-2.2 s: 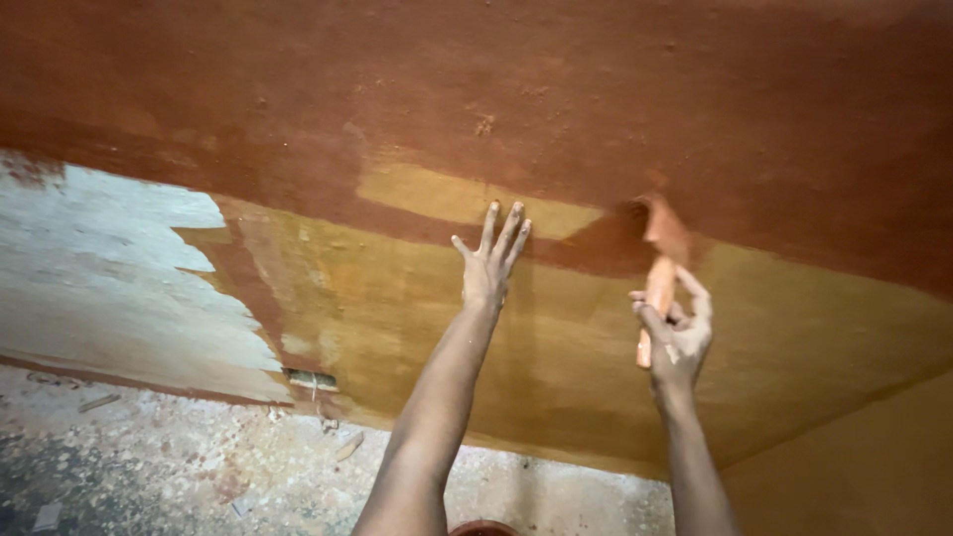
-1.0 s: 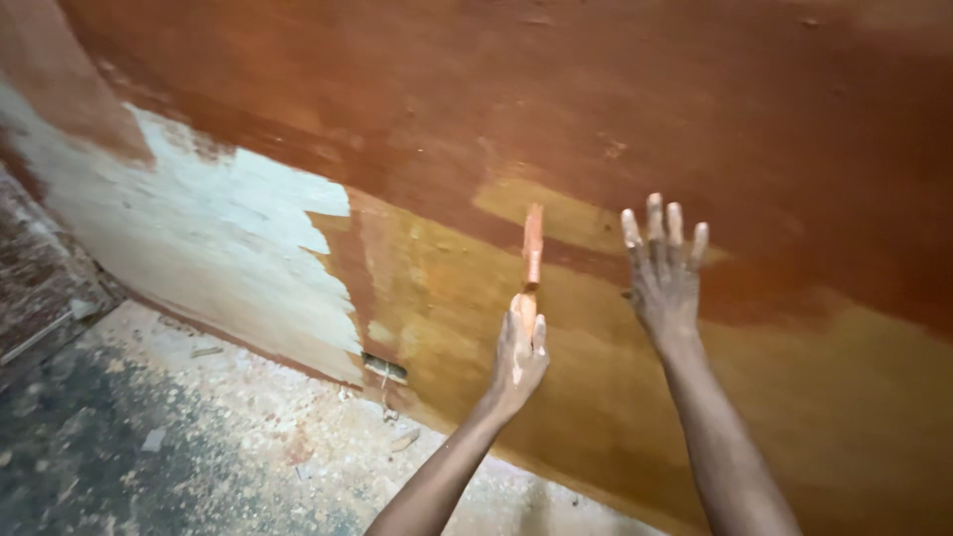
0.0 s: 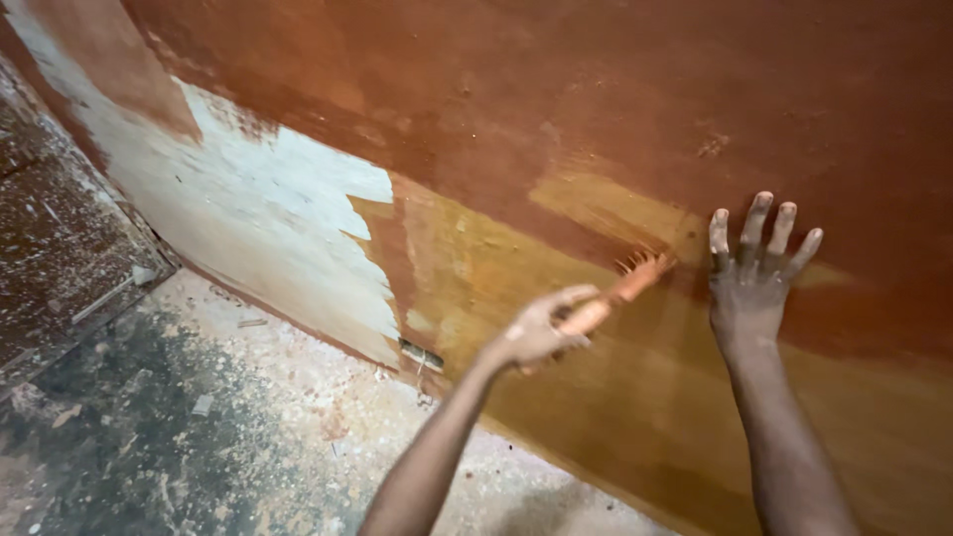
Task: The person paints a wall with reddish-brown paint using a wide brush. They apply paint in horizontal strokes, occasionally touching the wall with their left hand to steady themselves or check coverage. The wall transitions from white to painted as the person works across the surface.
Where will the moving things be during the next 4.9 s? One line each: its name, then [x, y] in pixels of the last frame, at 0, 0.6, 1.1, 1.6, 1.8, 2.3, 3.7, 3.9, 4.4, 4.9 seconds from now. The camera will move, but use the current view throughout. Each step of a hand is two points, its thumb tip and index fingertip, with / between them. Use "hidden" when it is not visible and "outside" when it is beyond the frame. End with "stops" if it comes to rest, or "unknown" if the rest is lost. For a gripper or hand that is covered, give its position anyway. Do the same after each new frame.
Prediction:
wide orange paintbrush: [610, 299] [601, 290] [504, 242] [592, 308] [538, 249] [547, 248] [503, 180] [559, 253] [505, 130] [569, 285]
left hand: [590, 340]/[593, 286] [602, 339]/[589, 294] [513, 277]/[495, 233] [572, 328]/[580, 299] [526, 279]/[528, 247] [553, 284]/[547, 251] [514, 213]/[492, 168] [560, 294]/[555, 258] [508, 154]/[500, 122] [568, 309]/[567, 279]
right hand: [735, 260]/[723, 219] [739, 261]/[722, 218] [739, 273]/[717, 217] [675, 274]/[686, 202] [675, 248]/[643, 187] [684, 258]/[658, 193] [651, 291]/[657, 193] [655, 290]/[656, 194] [671, 284]/[657, 198] [678, 272]/[656, 195]

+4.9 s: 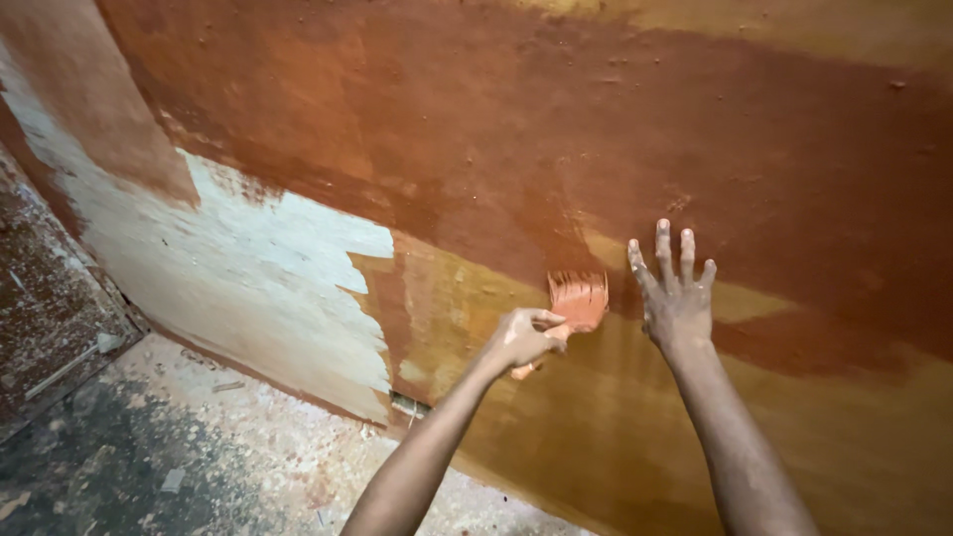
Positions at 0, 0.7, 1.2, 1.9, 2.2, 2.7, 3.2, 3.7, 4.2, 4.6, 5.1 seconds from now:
wide orange paintbrush: [564, 323] [568, 316] [528, 216] [569, 307] [540, 217] [559, 359] [577, 242] [544, 316] [560, 295] [546, 319] [567, 280]
left hand: [566, 344]/[562, 318] [570, 345]/[563, 312] [535, 214]/[532, 202] [567, 310]/[574, 301] [544, 259]/[531, 217] [566, 361]/[560, 348] [584, 259]/[564, 238] [567, 315]/[570, 318] [561, 311]/[556, 299] [553, 325]/[552, 322] [566, 286]/[568, 288]

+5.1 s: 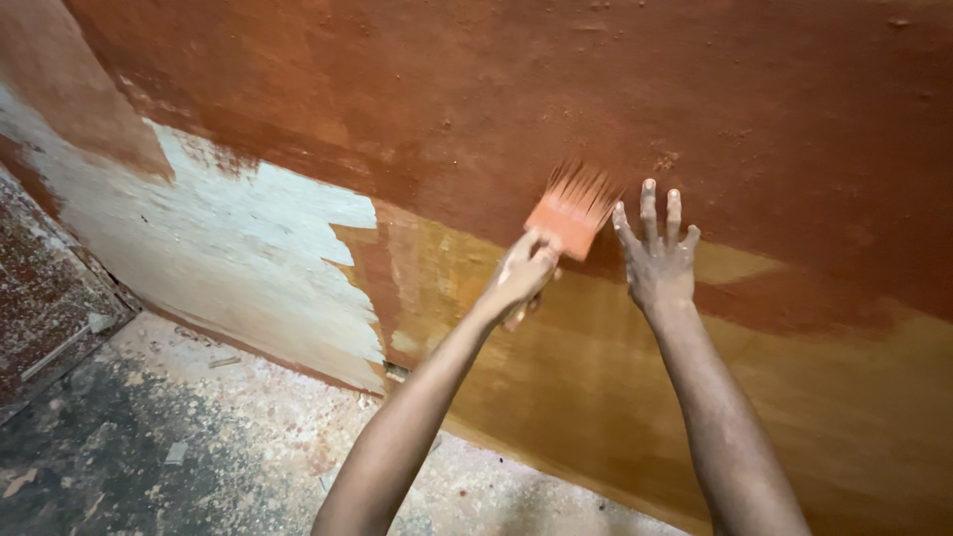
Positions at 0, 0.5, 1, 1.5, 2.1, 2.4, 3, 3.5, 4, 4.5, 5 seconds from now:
wide orange paintbrush: [554, 241] [555, 217] [540, 273] [591, 316] [738, 373] [770, 381] [688, 377] [720, 340] [806, 337] [704, 361] [858, 301]
left hand: [553, 247]/[555, 250] [557, 218]/[561, 205] [541, 276]/[542, 270] [587, 351]/[576, 331] [643, 267]/[686, 215] [615, 283]/[654, 225] [616, 271]/[662, 221] [607, 265]/[660, 222] [615, 267]/[667, 222] [614, 263]/[667, 221] [601, 257]/[659, 218]
right hand: [634, 262]/[618, 207] [632, 255]/[614, 201] [632, 259]/[616, 199] [607, 356]/[591, 368] [719, 388]/[714, 395] [769, 398]/[754, 399] [696, 373]/[697, 385] [711, 344]/[720, 362] [830, 346]/[817, 339] [703, 370]/[703, 372] [884, 293]/[864, 303]

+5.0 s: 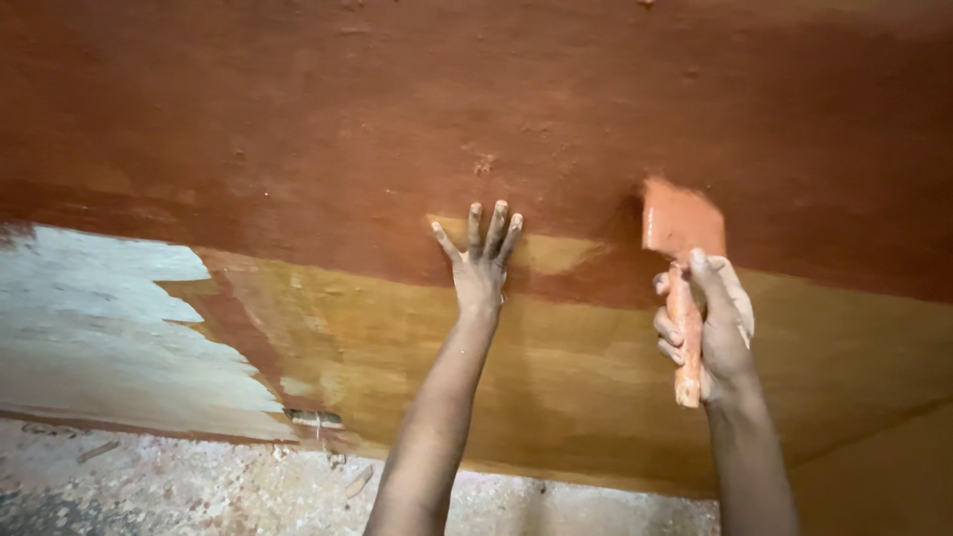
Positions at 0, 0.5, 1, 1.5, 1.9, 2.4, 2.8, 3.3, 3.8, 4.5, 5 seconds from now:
wide orange paintbrush: [683, 272] [560, 377] [652, 278] [621, 309] [609, 315] [598, 364] [658, 285] [564, 372] [631, 286] [748, 270] [617, 395]
left hand: [474, 260]/[518, 212] [471, 259]/[516, 211] [488, 270]/[523, 218] [495, 281]/[526, 222] [489, 258]/[519, 211] [497, 280]/[522, 215] [489, 271]/[525, 214] [486, 263]/[526, 214] [486, 270]/[523, 215] [487, 273]/[519, 214] [485, 262]/[518, 209]
right hand: [702, 261]/[689, 273] [556, 363]/[559, 377] [643, 292]/[639, 298] [618, 298]/[619, 312] [601, 320]/[605, 325] [587, 361]/[589, 356] [652, 285]/[654, 282] [559, 360]/[559, 370] [628, 295]/[626, 309] [774, 262]/[750, 278] [607, 376]/[611, 392]

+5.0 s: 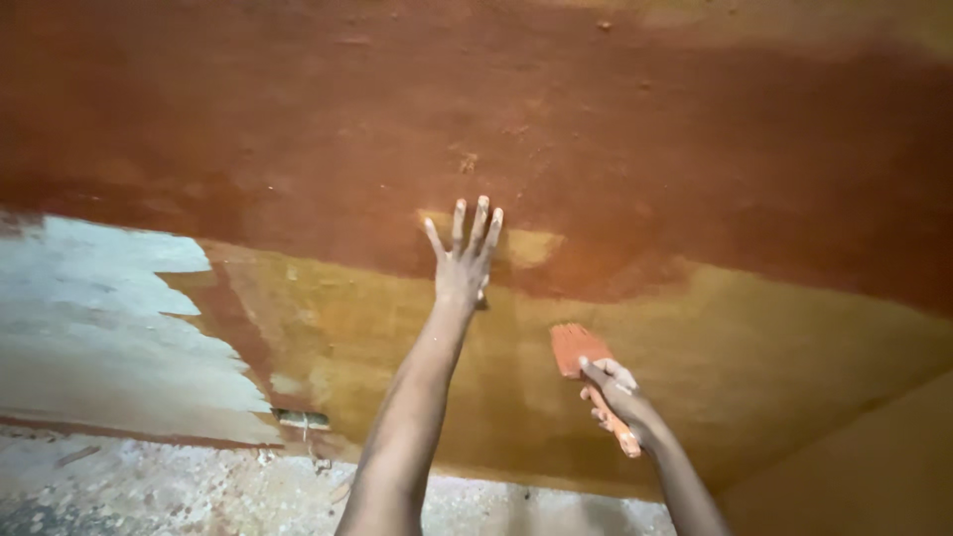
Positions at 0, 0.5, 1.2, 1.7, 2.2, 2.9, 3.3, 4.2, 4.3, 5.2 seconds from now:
wide orange paintbrush: [593, 380] [582, 321] [555, 311] [512, 274] [482, 251] [453, 263] [343, 265] [477, 291] [410, 259] [412, 275]
left hand: [471, 258]/[500, 206] [549, 347]/[539, 330] [551, 325]/[547, 317] [512, 312]/[510, 293] [471, 294]/[465, 283] [448, 299]/[438, 279] [353, 303]/[323, 274] [471, 317]/[463, 282] [421, 295]/[398, 268] [425, 313]/[402, 284]
right hand: [583, 362]/[587, 377] [557, 350]/[584, 332] [563, 332]/[586, 322] [537, 338]/[571, 323] [545, 291]/[563, 211] [546, 275]/[557, 191] [546, 274]/[562, 189] [561, 259]/[562, 193] [550, 277]/[563, 194] [545, 279]/[559, 195]

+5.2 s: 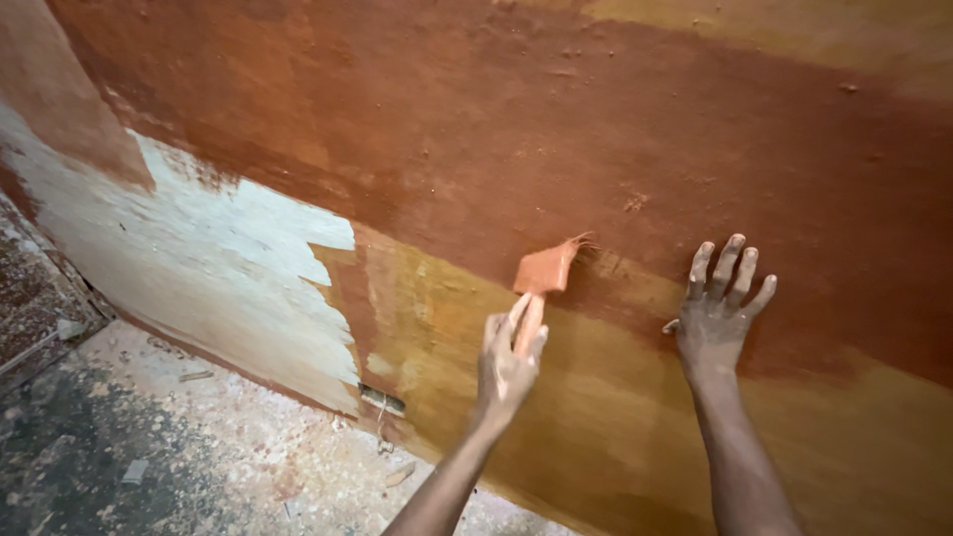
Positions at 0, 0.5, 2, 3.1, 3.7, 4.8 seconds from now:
wide orange paintbrush: [538, 293] [606, 354] [552, 366] [550, 344] [564, 283] [527, 354]
left hand: [542, 334]/[526, 300] [599, 384]/[596, 351] [569, 356]/[552, 355] [558, 354]/[552, 339] [564, 297]/[566, 286] [550, 335]/[551, 336]
right hand: [667, 328]/[710, 245] [692, 308]/[711, 240] [682, 307]/[667, 251] [681, 316]/[664, 258] stops

